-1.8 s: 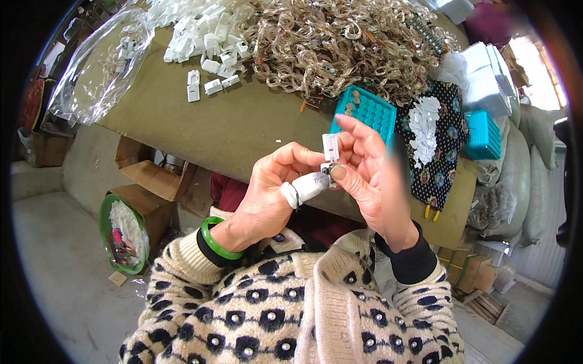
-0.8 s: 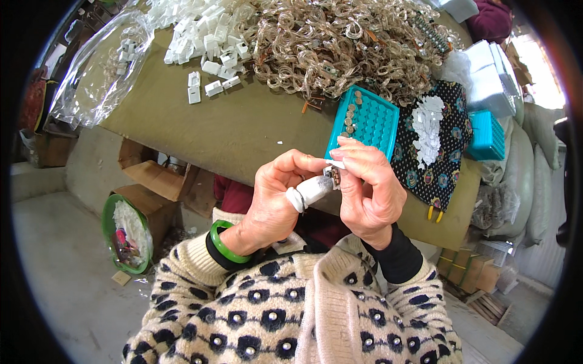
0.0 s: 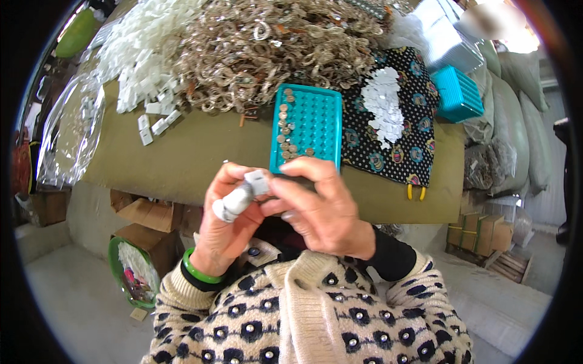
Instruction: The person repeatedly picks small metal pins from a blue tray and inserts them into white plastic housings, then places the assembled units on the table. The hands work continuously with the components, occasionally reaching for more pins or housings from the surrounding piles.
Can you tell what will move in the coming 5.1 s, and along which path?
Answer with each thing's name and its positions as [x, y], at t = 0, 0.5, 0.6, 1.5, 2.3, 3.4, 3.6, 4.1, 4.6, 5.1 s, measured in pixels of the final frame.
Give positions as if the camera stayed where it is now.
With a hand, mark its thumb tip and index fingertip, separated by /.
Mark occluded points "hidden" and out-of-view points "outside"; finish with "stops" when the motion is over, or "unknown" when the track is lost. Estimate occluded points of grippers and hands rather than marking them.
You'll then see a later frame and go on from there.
white plastic housing with coiled wire: [258, 183] [260, 182] [260, 182] [264, 185] [266, 175] [281, 191] [280, 191] [255, 179] [252, 175] [247, 173]
small white plastic tab: hidden [379, 147] [379, 147] [332, 153] [277, 169] hidden hidden hidden hidden hidden
left hand: [237, 186]/[249, 171] [233, 185]/[248, 168] [239, 186]/[250, 168] [252, 186]/[256, 171] [246, 175]/[261, 159] [272, 189]/[274, 179] [271, 185]/[273, 177] [248, 172]/[253, 160] [246, 170]/[252, 156] [242, 166]/[250, 162]
right hand: [289, 205]/[284, 176] [392, 157]/[387, 146] [391, 158]/[387, 150] [338, 158]/[338, 153] [288, 167]/[281, 161] [297, 190]/[292, 184] [296, 186]/[288, 182] [350, 28]/[356, 17] outside outside

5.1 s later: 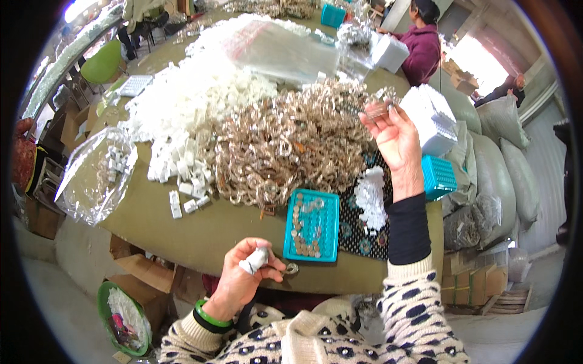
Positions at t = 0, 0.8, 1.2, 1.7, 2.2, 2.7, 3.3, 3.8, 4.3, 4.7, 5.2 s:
white plastic housing with coiled wire: [264, 255] [255, 253] [255, 254] [252, 255] hidden hidden hidden hidden hidden hidden hidden
open white hinged plastic housing: [175, 204] [175, 204] [175, 204] [175, 204] [175, 204] [175, 204] [175, 204] [175, 204] [175, 204] [177, 206] [173, 215]
coiled wire with small circuit board: [376, 110] [287, 242] [286, 240] [283, 244] [288, 259] [285, 266] [300, 283] [291, 281] [278, 265] [274, 262] [256, 274]
left hand: [261, 249]/[267, 246] [274, 250]/[273, 241] [277, 251]/[273, 242] [270, 255]/[269, 248] [268, 260]/[274, 260] [258, 264]/[268, 266] [248, 270]/[266, 268] [251, 263]/[268, 262] [248, 262]/[253, 256] [169, 213]/[179, 193] [162, 217]/[165, 206]
right hand: [389, 109]/[383, 103] [290, 243]/[280, 228] [284, 243]/[282, 235] [282, 250]/[281, 241] [295, 255]/[287, 251] [297, 261]/[291, 256] [281, 268]/[277, 262] [281, 265]/[277, 258] [284, 265]/[282, 262] [282, 265]/[277, 261] [265, 277]/[262, 272]

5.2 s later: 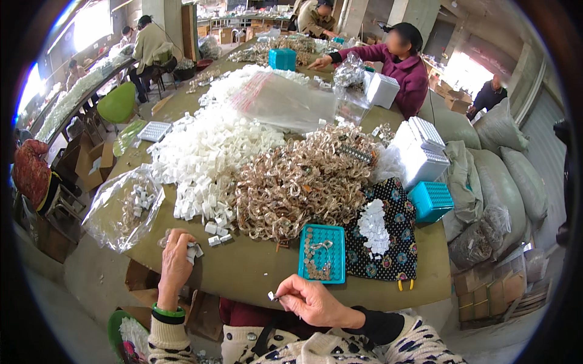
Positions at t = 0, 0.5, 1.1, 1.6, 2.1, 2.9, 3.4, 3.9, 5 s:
open white hinged plastic housing: [196, 249] [258, 271] [288, 287] [291, 292] [271, 270] [265, 262] [293, 264] [290, 265] [286, 268]
coiled wire with small circuit board: [274, 297] [291, 294] [294, 270] [285, 274] [288, 279] [290, 275] [324, 289] [318, 287] [310, 291]
left hand: [185, 250]/[190, 240] [250, 277]/[244, 271] [278, 288]/[279, 282] [284, 293]/[290, 286] [264, 282]/[270, 268] [258, 282]/[258, 260] [289, 281]/[287, 265] [292, 283]/[286, 269] [290, 284]/[284, 276]
right hand: [282, 299]/[279, 295] [284, 277]/[280, 275] [298, 271]/[295, 268] [295, 276]/[292, 270] [291, 281]/[296, 277] [295, 276]/[300, 273] [314, 277]/[315, 274] [311, 268]/[310, 270] [302, 279]/[302, 277]

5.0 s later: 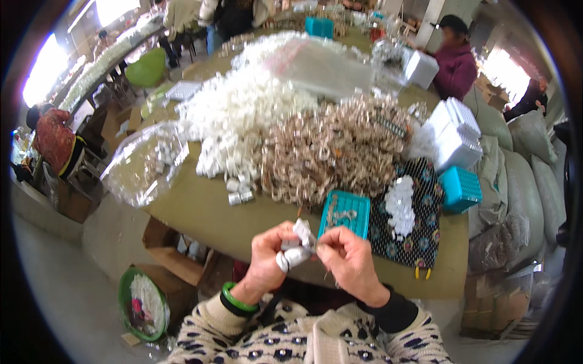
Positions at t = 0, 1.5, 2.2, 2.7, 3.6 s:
white plastic housing with coiled wire: [289, 245] [293, 258] [285, 257] [278, 256] hidden
open white hinged plastic housing: [304, 234] [295, 233] [296, 232] [304, 241] [291, 243]
coiled wire with small circuit board: [325, 262] [297, 236] [303, 240] [302, 250] [301, 270]
left hand: [306, 251]/[301, 242] [294, 240]/[289, 235] [295, 240]/[294, 234] [300, 245]/[293, 240] [282, 250]/[289, 240]
right hand: [319, 248]/[320, 245] [306, 269]/[305, 263] [314, 261]/[316, 252] [312, 246]/[315, 244] [351, 230]/[356, 228]

